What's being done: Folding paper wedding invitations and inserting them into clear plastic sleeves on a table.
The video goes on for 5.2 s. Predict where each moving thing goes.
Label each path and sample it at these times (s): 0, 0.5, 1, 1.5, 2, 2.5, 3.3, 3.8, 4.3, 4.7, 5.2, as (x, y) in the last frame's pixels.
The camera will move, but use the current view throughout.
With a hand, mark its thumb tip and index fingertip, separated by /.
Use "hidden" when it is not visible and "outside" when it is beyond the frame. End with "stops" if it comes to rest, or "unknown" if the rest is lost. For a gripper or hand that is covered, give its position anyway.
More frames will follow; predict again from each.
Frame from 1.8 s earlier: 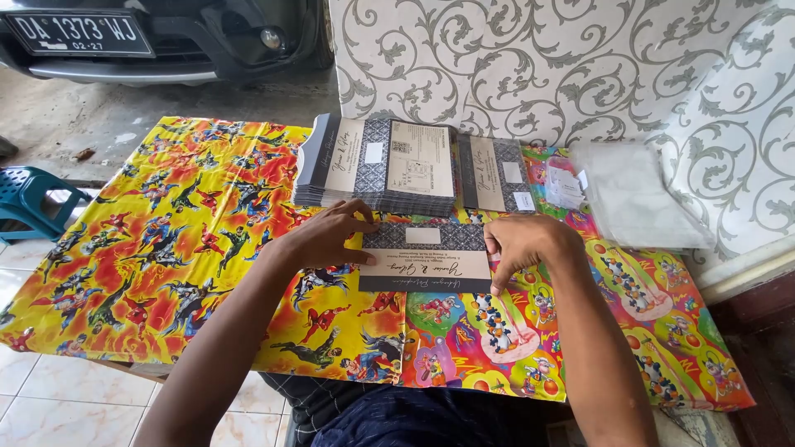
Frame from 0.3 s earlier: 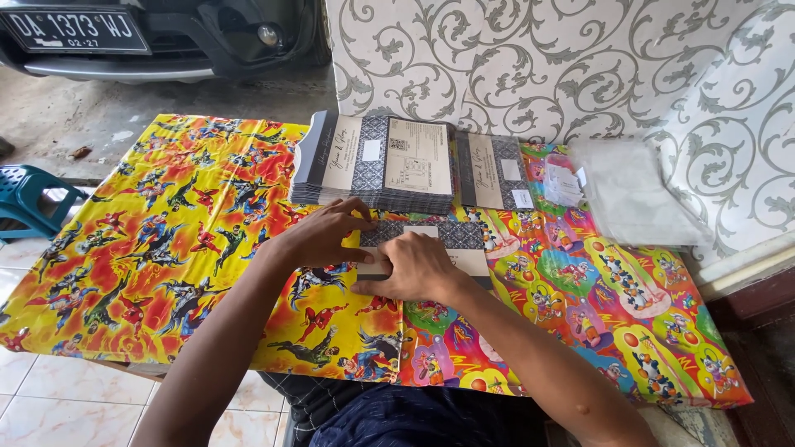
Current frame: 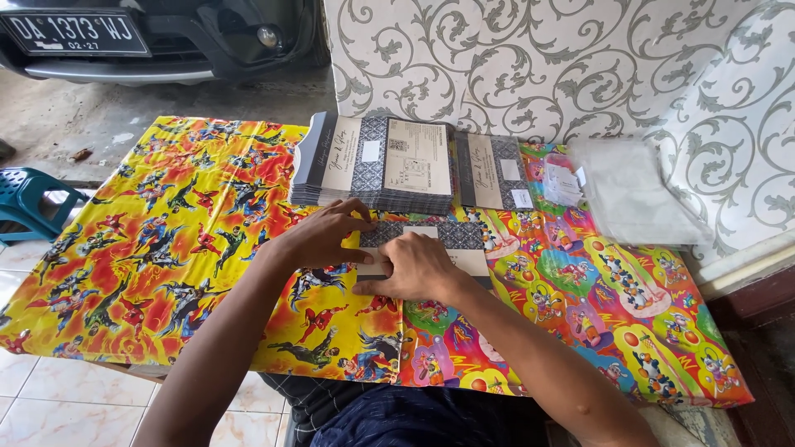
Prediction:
folded navy and cream wedding invitation: (422, 256) (422, 256) (420, 255) (421, 255) (423, 254) (420, 268) (418, 280) stops
left hand: (373, 261)/(376, 227) (372, 260)/(377, 226) (373, 259)/(377, 226) (373, 259)/(376, 225) (374, 258)/(380, 227) (373, 254)/(381, 234) (393, 263)/(391, 229) stops
right hand: (353, 289)/(395, 279) (379, 287)/(413, 276) (480, 292)/(484, 262) (496, 292)/(499, 256) (501, 285)/(501, 255) (433, 224)/(442, 224) (404, 207)/(431, 215) (399, 214)/(430, 223) (419, 243)/(447, 238) (470, 280)/(481, 259) (493, 301)/(494, 266)

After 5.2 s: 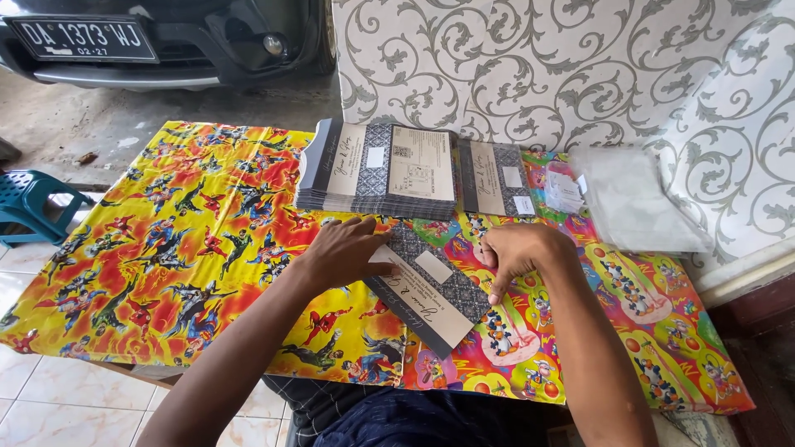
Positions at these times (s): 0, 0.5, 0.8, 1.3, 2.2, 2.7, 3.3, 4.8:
folded navy and cream wedding invitation: (424, 284) (424, 285) (422, 283) (423, 283) (424, 284) (424, 285) (424, 285) (407, 197)
left hand: (397, 270)/(391, 237) (397, 271)/(391, 238) (398, 272)/(390, 242) (397, 272)/(391, 242) (397, 269)/(393, 236) (398, 269)/(393, 237) (398, 269)/(392, 236) (374, 200)/(372, 189)
right hand: (495, 306)/(497, 272) (433, 234)/(446, 236) (396, 217)/(429, 230) (398, 214)/(428, 230) (408, 227)/(435, 237) (445, 265)/(465, 251) (497, 305)/(498, 267) (477, 174)/(480, 165)

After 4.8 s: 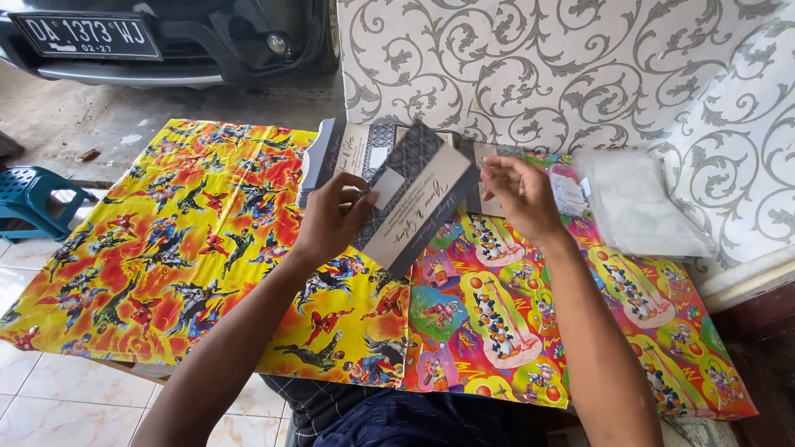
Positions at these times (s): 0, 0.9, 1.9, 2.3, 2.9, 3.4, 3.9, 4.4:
folded navy and cream wedding invitation: (410, 199) (426, 180) (397, 188) (391, 201) (390, 206) stops
clear plastic sleeve: hidden hidden hidden hidden (632, 198) (631, 199) (633, 198) (482, 172)
left hand: (377, 201)/(375, 190) (383, 206)/(383, 204) (366, 210)/(363, 197) (367, 217)/(358, 190) (369, 212)/(354, 186) (369, 216)/(354, 191) (370, 214)/(355, 187) (389, 215)/(371, 169)
right hand: (481, 176)/(483, 166) (455, 197)/(455, 203) (497, 209)/(492, 190) (505, 206)/(503, 190) (590, 214)/(613, 212) (596, 213)/(615, 219) (655, 206)/(657, 185) (489, 167)/(481, 162)

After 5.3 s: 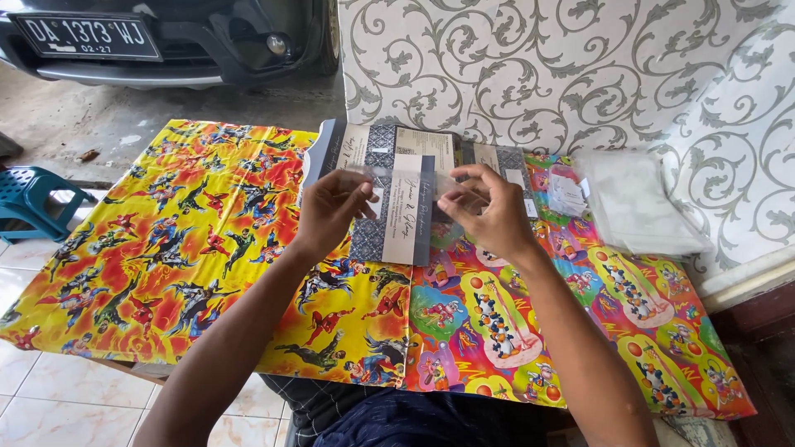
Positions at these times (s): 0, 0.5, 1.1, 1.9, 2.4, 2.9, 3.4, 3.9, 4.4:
clear plastic sleeve: (404, 195) (406, 202) (408, 200) (410, 198) (408, 198) (397, 202) (396, 200) (413, 206) (411, 226)
left hand: (369, 189)/(374, 186) (360, 182)/(358, 170) (363, 186)/(369, 188) (350, 179)/(357, 175) (345, 174)/(351, 170) (345, 175)/(352, 170) (337, 173)/(342, 162) (342, 190)/(325, 163) (369, 184)/(352, 157)
right hand: (442, 205)/(449, 176) (459, 197)/(457, 169) (459, 193)/(465, 189) (470, 184)/(472, 179) (470, 179)/(474, 178) (436, 207)/(454, 213) (451, 215)/(455, 218) (450, 233)/(451, 210) (446, 219)/(443, 191)

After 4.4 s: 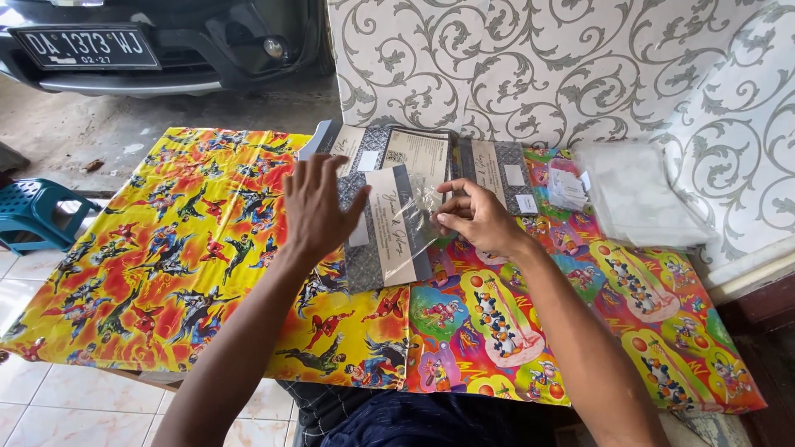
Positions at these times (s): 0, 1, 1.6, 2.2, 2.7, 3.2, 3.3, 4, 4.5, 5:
left hand: (363, 186)/(345, 160) (398, 167)/(391, 152) (389, 164)/(385, 155) (404, 170)/(401, 172) (411, 176)/(413, 175) (393, 191)/(414, 173) (392, 188)/(414, 173) (396, 193)/(420, 171) (398, 192)/(409, 185) (386, 190)/(413, 182)
right hand: (442, 219)/(439, 191) (429, 217)/(421, 199) (432, 221)/(409, 208) (416, 228)/(403, 215) (427, 223)/(406, 220) (424, 226)/(404, 205) (423, 229)/(406, 197) (422, 232)/(412, 187) (419, 234)/(406, 191) (422, 231)/(411, 183)

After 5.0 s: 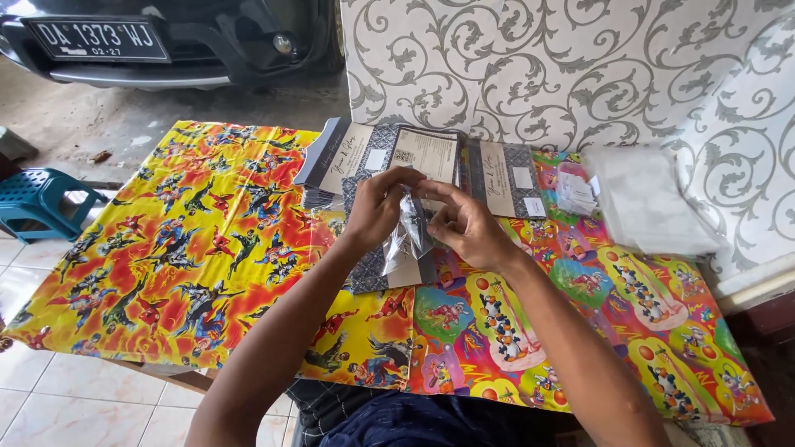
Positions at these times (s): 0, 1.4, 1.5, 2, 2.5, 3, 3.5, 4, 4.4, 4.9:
folded navy and cream wedding invitation: (389, 228) (389, 228) (389, 228) (389, 228) (389, 228) (389, 228) (389, 228) (448, 190) (507, 144) (488, 168)
clear plastic sleeve: (406, 232) (398, 222) (398, 222) (400, 224) (410, 237) (412, 241) (371, 239) (351, 237) stops
left hand: (395, 188)/(423, 181) (383, 188)/(395, 164) (381, 187)/(394, 163) (380, 185)/(398, 161) (402, 202)/(423, 184) (406, 209)/(428, 197) (379, 190)/(406, 174) (374, 188)/(397, 170) (381, 192)/(400, 174) (382, 194)/(401, 173)
right hand: (430, 230)/(420, 182) (433, 220)/(425, 197) (434, 218)/(425, 195) (438, 215)/(428, 200) (432, 219)/(432, 189) (435, 213)/(439, 184) (430, 229)/(441, 237) (491, 172)/(494, 167) (566, 138)/(559, 138) (537, 150)/(534, 146)

